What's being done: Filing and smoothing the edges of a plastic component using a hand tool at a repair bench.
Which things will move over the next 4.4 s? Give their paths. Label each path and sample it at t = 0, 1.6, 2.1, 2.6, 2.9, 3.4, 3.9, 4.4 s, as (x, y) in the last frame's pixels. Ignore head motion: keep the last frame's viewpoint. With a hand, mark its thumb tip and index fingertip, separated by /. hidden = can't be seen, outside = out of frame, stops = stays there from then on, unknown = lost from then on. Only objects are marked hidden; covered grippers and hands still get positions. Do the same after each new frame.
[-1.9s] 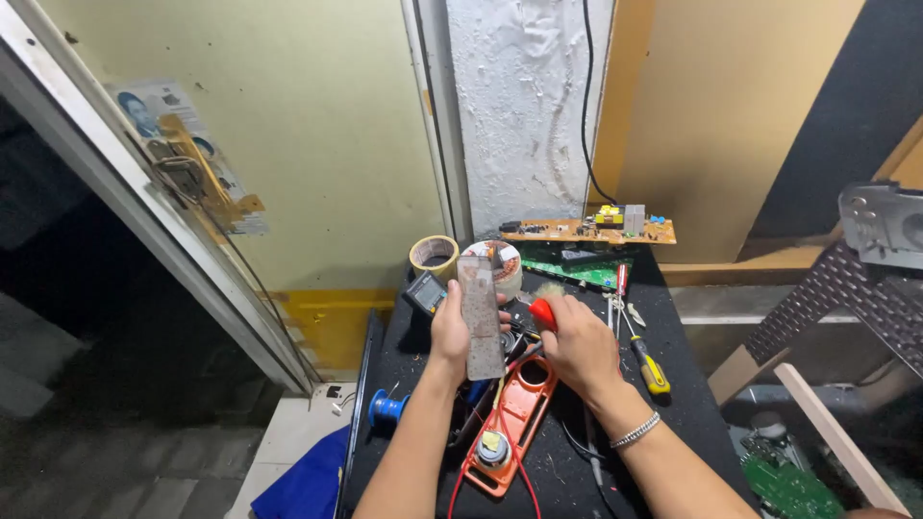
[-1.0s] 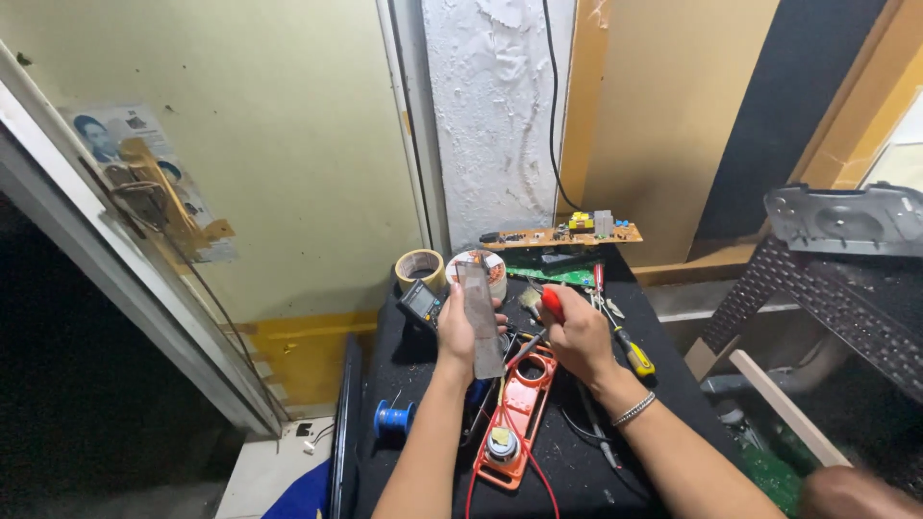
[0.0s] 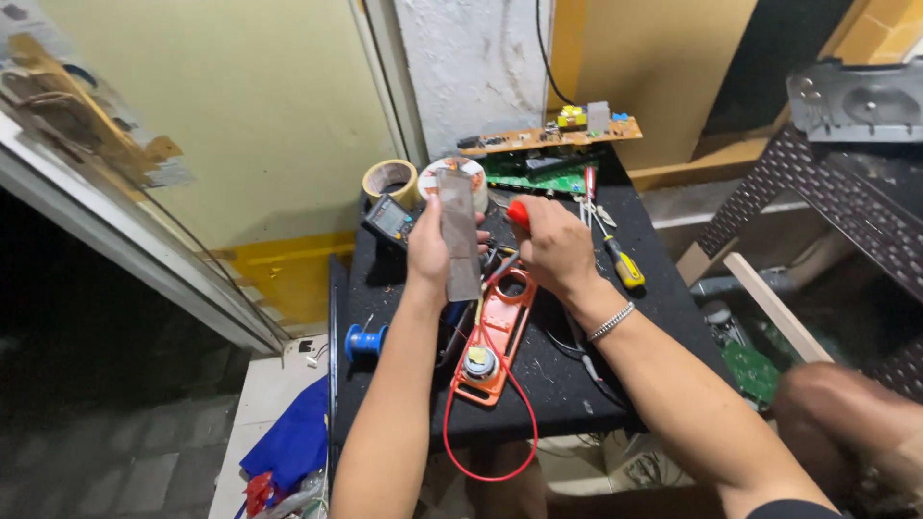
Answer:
gray translucent plastic panel: (459, 235) (463, 228) (465, 243) (467, 257) (466, 228) (466, 239) (461, 241) (468, 246)
red utility knife: (518, 215) (523, 226) (531, 229) (539, 232) (530, 218) (514, 229) (555, 209) (569, 219)

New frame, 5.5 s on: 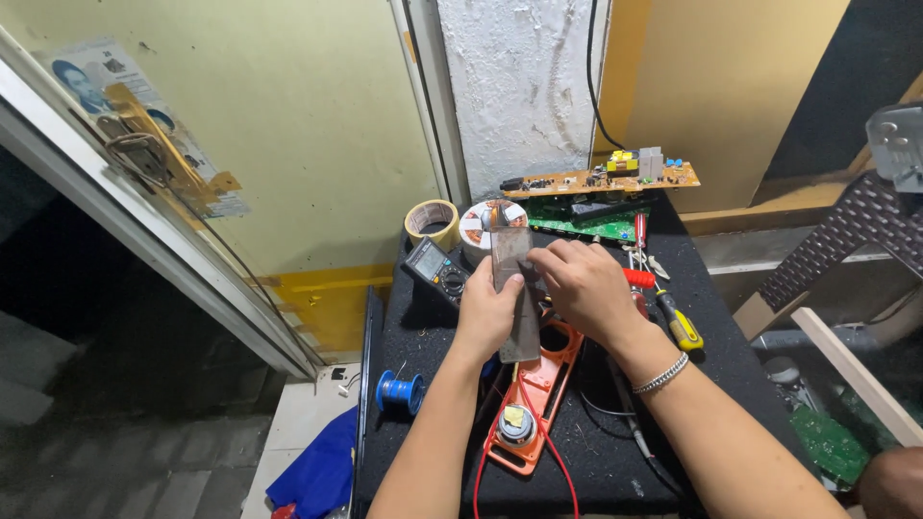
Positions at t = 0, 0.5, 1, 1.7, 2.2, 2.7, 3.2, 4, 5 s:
red utility knife: (632, 277) (644, 284) (649, 281) (647, 279) (649, 280) (650, 280) (646, 284) stops
left hand: (518, 276)/(519, 267) (528, 281)/(528, 272) stops

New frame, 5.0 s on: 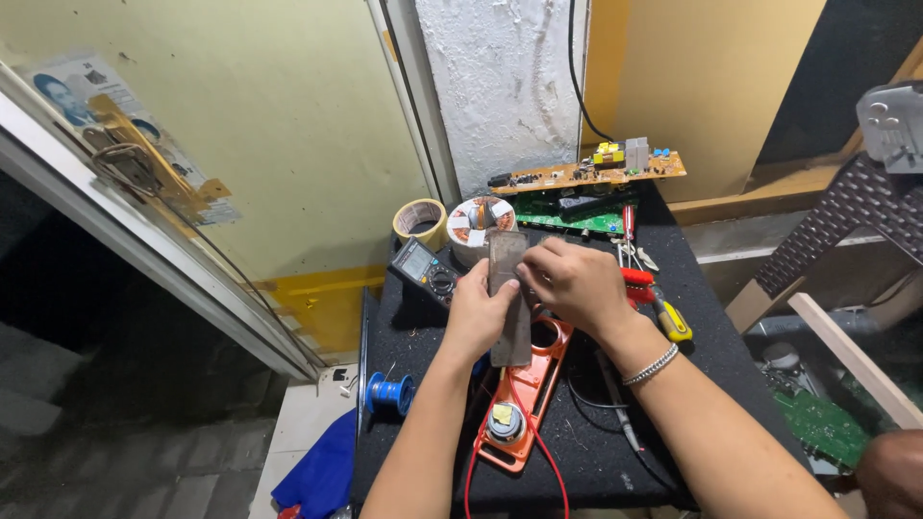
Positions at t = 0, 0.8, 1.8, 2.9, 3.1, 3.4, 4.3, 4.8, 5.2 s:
left hand: (516, 282)/(515, 271) (515, 281)/(514, 273) (515, 283)/(514, 273) (516, 283)/(515, 273) (517, 283)/(515, 272) (517, 284)/(516, 273) (513, 269)/(515, 263) (504, 258)/(511, 268) (519, 286)/(505, 270)
right hand: (525, 263)/(530, 262) (526, 260)/(534, 262) (525, 262)/(535, 264) (528, 260)/(539, 262) (527, 259)/(538, 262) (528, 259)/(538, 261) (546, 249)/(539, 245) (537, 248)/(522, 241) (542, 248)/(527, 246)

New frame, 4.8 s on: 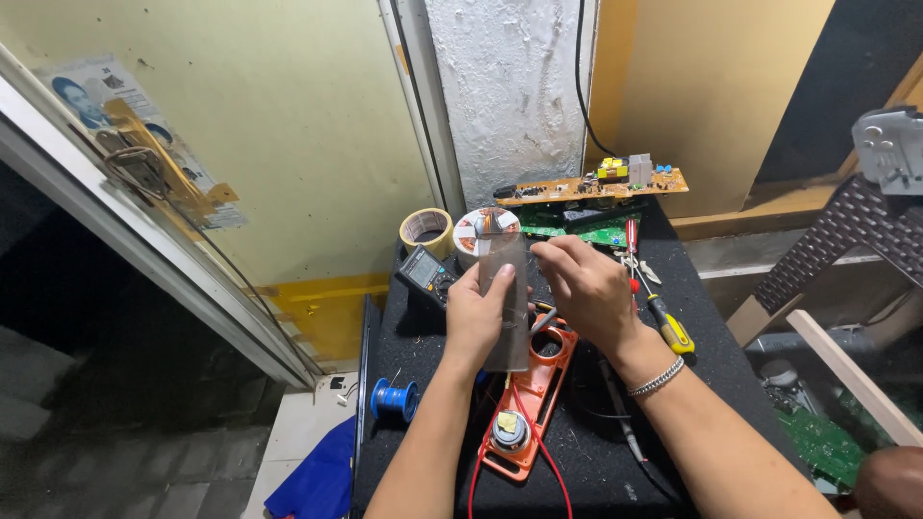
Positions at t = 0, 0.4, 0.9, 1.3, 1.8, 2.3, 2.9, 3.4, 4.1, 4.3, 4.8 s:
left hand: (511, 267)/(517, 276) (524, 294)/(510, 278) stops

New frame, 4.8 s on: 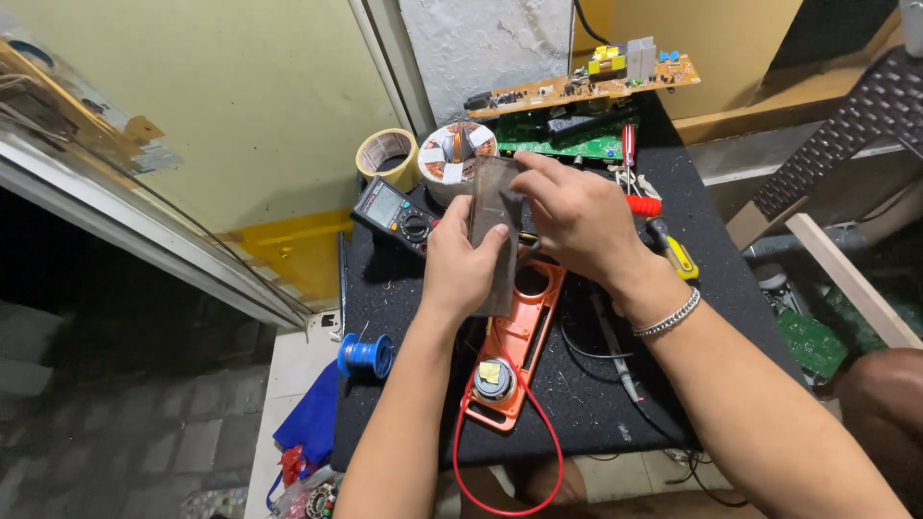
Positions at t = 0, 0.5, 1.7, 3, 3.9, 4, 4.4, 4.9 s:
red utility knife: (636, 205) (636, 211) (637, 223) (598, 209) (646, 214) (646, 206) stops
left hand: (501, 229)/(496, 210) (501, 229)/(497, 211) (510, 232)/(507, 215) (515, 238)/(511, 220) stops
right hand: (539, 190)/(515, 186) (537, 191)/(518, 188) (535, 188)/(514, 179) (528, 189)/(523, 181) (526, 193)/(519, 191) (522, 200)/(516, 199) (529, 192)/(522, 192) (530, 192)/(522, 191)

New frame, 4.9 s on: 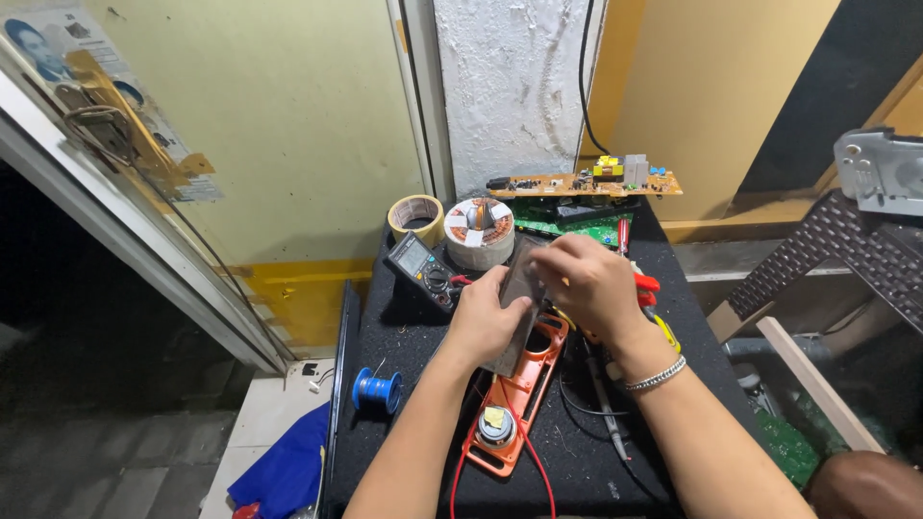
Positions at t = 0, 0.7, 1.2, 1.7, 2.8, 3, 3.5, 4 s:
red utility knife: (642, 283) (646, 281) (640, 285) (632, 279) (641, 277) (648, 281) (644, 284) (613, 249)
left hand: (525, 300)/(523, 285) (526, 301)/(523, 286) (525, 302)/(524, 288) (526, 303)/(526, 290) (527, 302)/(528, 286) (528, 302)/(528, 288) (528, 302)/(527, 286) (522, 281)/(525, 271)
right hand: (542, 259)/(536, 257) (544, 255)/(540, 255) (540, 256)/(544, 258) (531, 267)/(538, 271) (538, 265)/(546, 268) (546, 249)/(556, 252) (542, 247)/(552, 253) (577, 220)/(586, 226)

